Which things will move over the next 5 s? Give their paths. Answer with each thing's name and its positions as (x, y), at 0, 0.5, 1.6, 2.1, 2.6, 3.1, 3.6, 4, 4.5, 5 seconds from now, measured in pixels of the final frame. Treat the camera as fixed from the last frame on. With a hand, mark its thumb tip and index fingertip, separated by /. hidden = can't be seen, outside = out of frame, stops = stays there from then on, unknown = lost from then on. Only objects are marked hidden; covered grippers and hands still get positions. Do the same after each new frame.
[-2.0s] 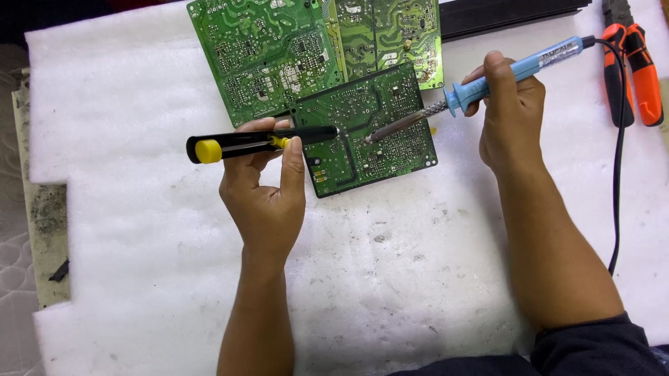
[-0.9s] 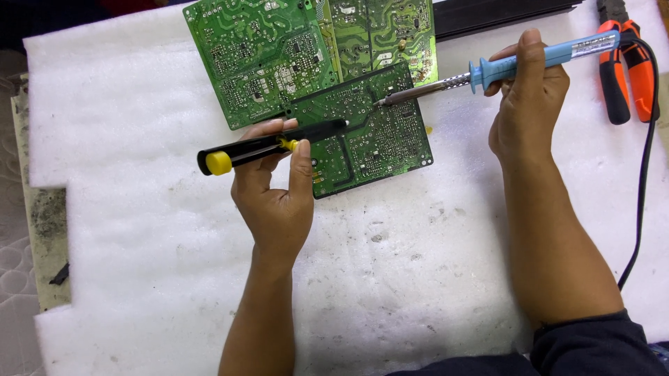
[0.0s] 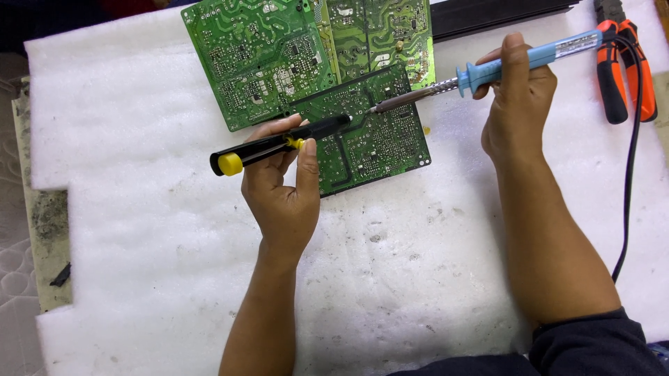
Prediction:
blue soldering iron: (484, 74) (478, 69) (432, 80) (417, 91) (433, 94) (432, 89) (456, 94) (467, 80) (446, 110) (443, 103)
black and yellow desoldering pump: (281, 141) (279, 140) (218, 140) (206, 136) (242, 120) (239, 117) (266, 112) (258, 115) (266, 113) (260, 99)
dark green circuit board with black edge: (359, 131) (359, 131) (359, 131) (359, 131) (359, 131) (342, 132) (364, 133) (367, 133) (357, 136) (350, 127)
left hand: (310, 143)/(294, 124) (307, 143)/(289, 123) (248, 136)/(221, 124) (234, 133)/(210, 124) (224, 127)/(220, 120) (215, 128)/(218, 120) (242, 123)/(243, 113) (235, 123)/(234, 116) (240, 123)/(243, 116) (229, 111)/(233, 101)
right hand: (516, 35)/(480, 65) (514, 35)/(480, 60) (453, 57)/(429, 69) (430, 75)/(412, 81) (452, 72)/(433, 84) (463, 68)/(437, 82) (497, 72)/(461, 87) (501, 54)/(469, 73) (488, 96)/(449, 98) (494, 97)/(450, 92)

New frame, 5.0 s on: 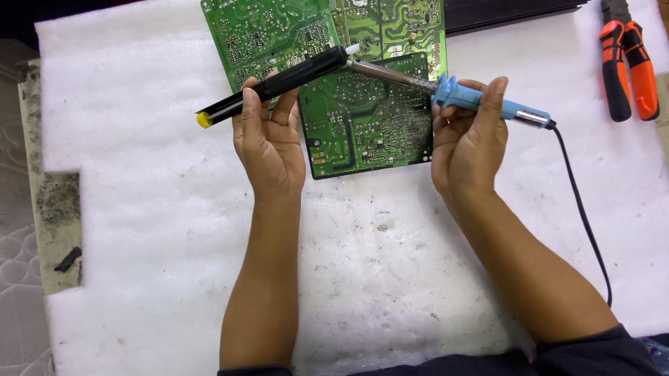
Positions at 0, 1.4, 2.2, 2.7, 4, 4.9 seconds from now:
blue soldering iron: (457, 94) (462, 79) (484, 79) (473, 81) (500, 74) (489, 77)
black and yellow desoldering pump: (277, 85) (211, 110) (258, 131) (270, 128) (258, 124) (263, 125)
dark green circuit board with black edge: (365, 115) (387, 120) (379, 118) stops
left hand: (247, 95)/(251, 86) (198, 108)/(198, 111) (278, 131)/(260, 117) (287, 131)/(268, 116) (272, 125)/(254, 114) (279, 126)/(261, 115)
right hand: (508, 88)/(463, 83) (501, 64)/(463, 69) (522, 53)/(482, 72) (505, 54)/(473, 74) (540, 46)/(502, 68) (519, 47)/(490, 69)

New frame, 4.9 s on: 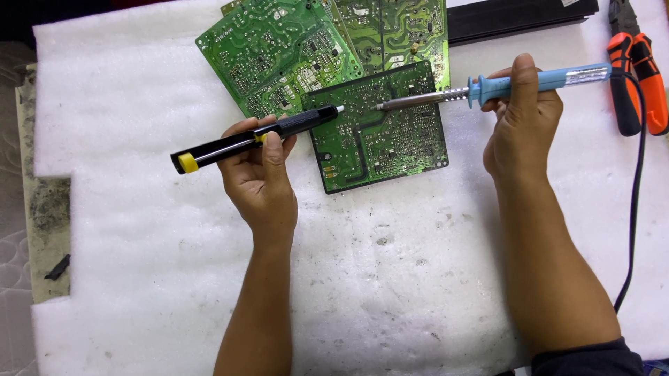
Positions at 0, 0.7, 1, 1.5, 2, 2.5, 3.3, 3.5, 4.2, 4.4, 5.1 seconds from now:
blue soldering iron: (493, 89) (492, 86) (505, 86) (507, 81) (465, 100) (466, 105) (462, 115) (452, 107) (479, 105) (498, 94) (459, 103)
black and yellow desoldering pump: (257, 136) (263, 134) (261, 136) (250, 138) (243, 135) (243, 138) (234, 139) (233, 137) (241, 136) (266, 129) (265, 120)
dark green circuit board with black edge: (375, 126) (375, 126) (375, 126) (375, 126) (375, 126) (375, 126) (375, 126) (375, 126) (375, 126) (375, 126) (359, 124)
left hand: (274, 138)/(255, 125) (279, 138)/(261, 123) (279, 139)/(260, 124) (266, 139)/(246, 126) (250, 136)/(237, 125) (251, 139)/(238, 128) (233, 137)/(225, 127) (233, 136)/(224, 126) (229, 132)/(229, 126) (242, 133)/(248, 128) (233, 131)/(239, 120)
right hand: (526, 58)/(495, 80) (528, 57)/(494, 80) (544, 56)/(506, 81) (550, 55)/(510, 76) (491, 71)/(458, 90) (491, 73)/(462, 93) (480, 81)/(456, 103) (472, 78)/(445, 99) (505, 71)/(473, 95) (541, 64)/(504, 88) (514, 96)/(467, 93)

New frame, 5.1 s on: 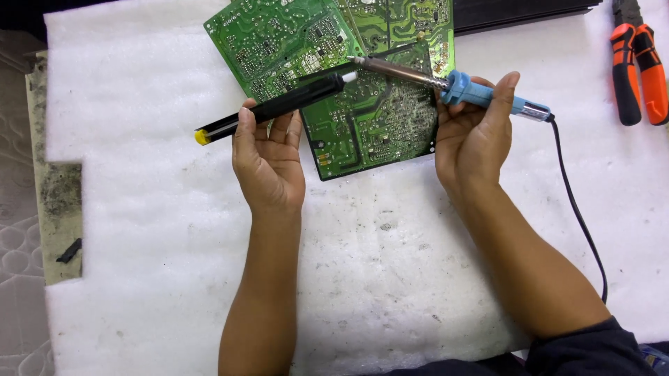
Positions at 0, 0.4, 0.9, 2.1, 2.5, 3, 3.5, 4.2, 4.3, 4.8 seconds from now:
blue soldering iron: (464, 91) (478, 85) (479, 91) (478, 92) (479, 93) (485, 83) (466, 89) (477, 83) (462, 93) (482, 86)
black and yellow desoldering pump: (275, 107) (256, 110) (245, 128) (256, 128) (256, 127) (256, 123) (250, 125) (257, 122) (255, 124) (248, 123)
left hand: (244, 117)/(250, 106) (237, 116)/(233, 108) (262, 127)/(244, 117) (253, 127)/(256, 115) (246, 129)/(253, 116) (265, 122)/(251, 113) (249, 123)/(243, 111) (240, 119)/(237, 105) (240, 121)/(236, 107) (249, 122)/(238, 105)
right hand: (518, 84)/(472, 81) (525, 67)/(486, 79) (514, 67)/(482, 84) (504, 61)/(475, 86) (504, 56)/(471, 86) (513, 49)/(482, 74) (488, 56)/(455, 82) (503, 52)/(476, 75) (482, 59)/(452, 85) (506, 50)/(475, 80)

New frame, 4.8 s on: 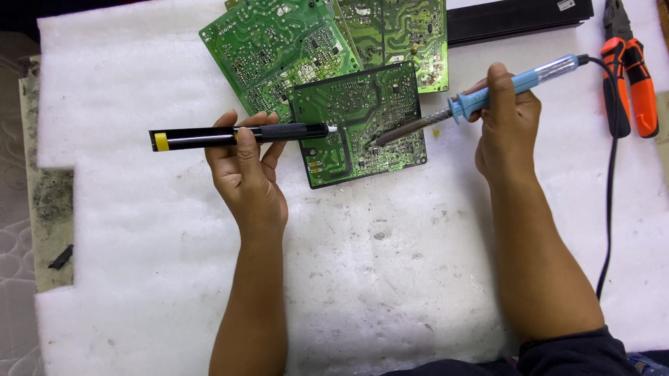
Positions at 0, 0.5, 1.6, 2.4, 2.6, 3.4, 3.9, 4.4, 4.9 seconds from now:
blue soldering iron: (475, 100) (501, 86) (524, 75) (482, 66) (487, 67) (462, 99) (476, 97) (475, 93) (494, 81)
black and yellow desoldering pump: (243, 135) (247, 147) (266, 145) (234, 110) (236, 110) (289, 161) (308, 170) (301, 164) (231, 123)
dark green circuit board with black edge: (358, 124) (358, 124) (348, 114) (351, 117) (351, 117) (366, 125) (383, 137) (382, 133) (377, 137)
bright green circuit board: (279, 55) (279, 55) (279, 55) (285, 53) (288, 54) (295, 61) stops
left hand: (243, 134)/(233, 116) (275, 124)/(266, 114) (291, 130)/(284, 123) (252, 88)/(244, 84) (256, 91)/(246, 88) (309, 158)/(294, 145) (330, 169)/(317, 154) (331, 158)/(315, 154) (267, 116)/(232, 89)
right hand: (498, 66)/(468, 94) (547, 59)/(504, 80) (575, 58)/(526, 78) (528, 56)/(489, 62) (535, 56)/(491, 61) (513, 85)/(468, 94) (525, 87)/(481, 95) (526, 78)/(481, 88) (531, 43)/(489, 75)

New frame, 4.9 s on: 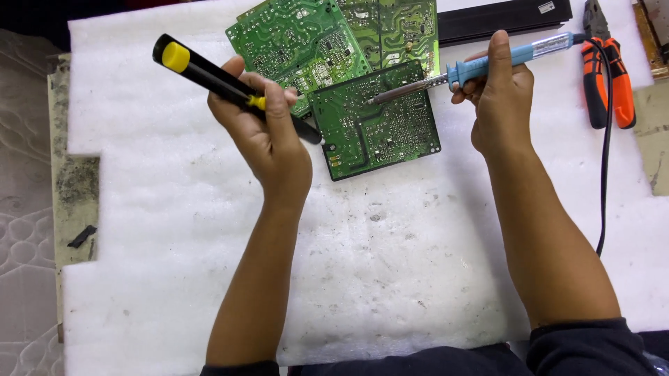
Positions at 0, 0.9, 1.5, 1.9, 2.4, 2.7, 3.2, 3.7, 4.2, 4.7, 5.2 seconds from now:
blue soldering iron: (473, 69) (448, 82) (448, 94) (449, 94) (452, 94) (455, 102) (457, 95) (462, 93) (481, 89) (471, 79) (466, 80)
black and yellow desoldering pump: (243, 94) (250, 112) (246, 113) (251, 110) (259, 107) (260, 111) (277, 108) (279, 110) (291, 106) (266, 104) (266, 100)
left hand: (273, 90)/(244, 65) (256, 107)/(246, 86) (259, 108)/(251, 91) (263, 105)/(258, 88) (273, 104)/(265, 83) (275, 110)/(265, 89) (296, 109)/(288, 88) (295, 110)/(285, 89) (305, 104)/(295, 85) (275, 101)/(265, 85) (279, 98)/(266, 81)
right hand: (502, 34)/(469, 65) (466, 55)/(441, 77) (460, 63)/(438, 89) (465, 62)/(441, 90) (470, 62)/(446, 90) (468, 69)/(450, 97) (474, 64)/(449, 91) (482, 63)/(456, 89) (502, 57)/(476, 83) (499, 54)/(471, 75) (489, 55)/(467, 72)

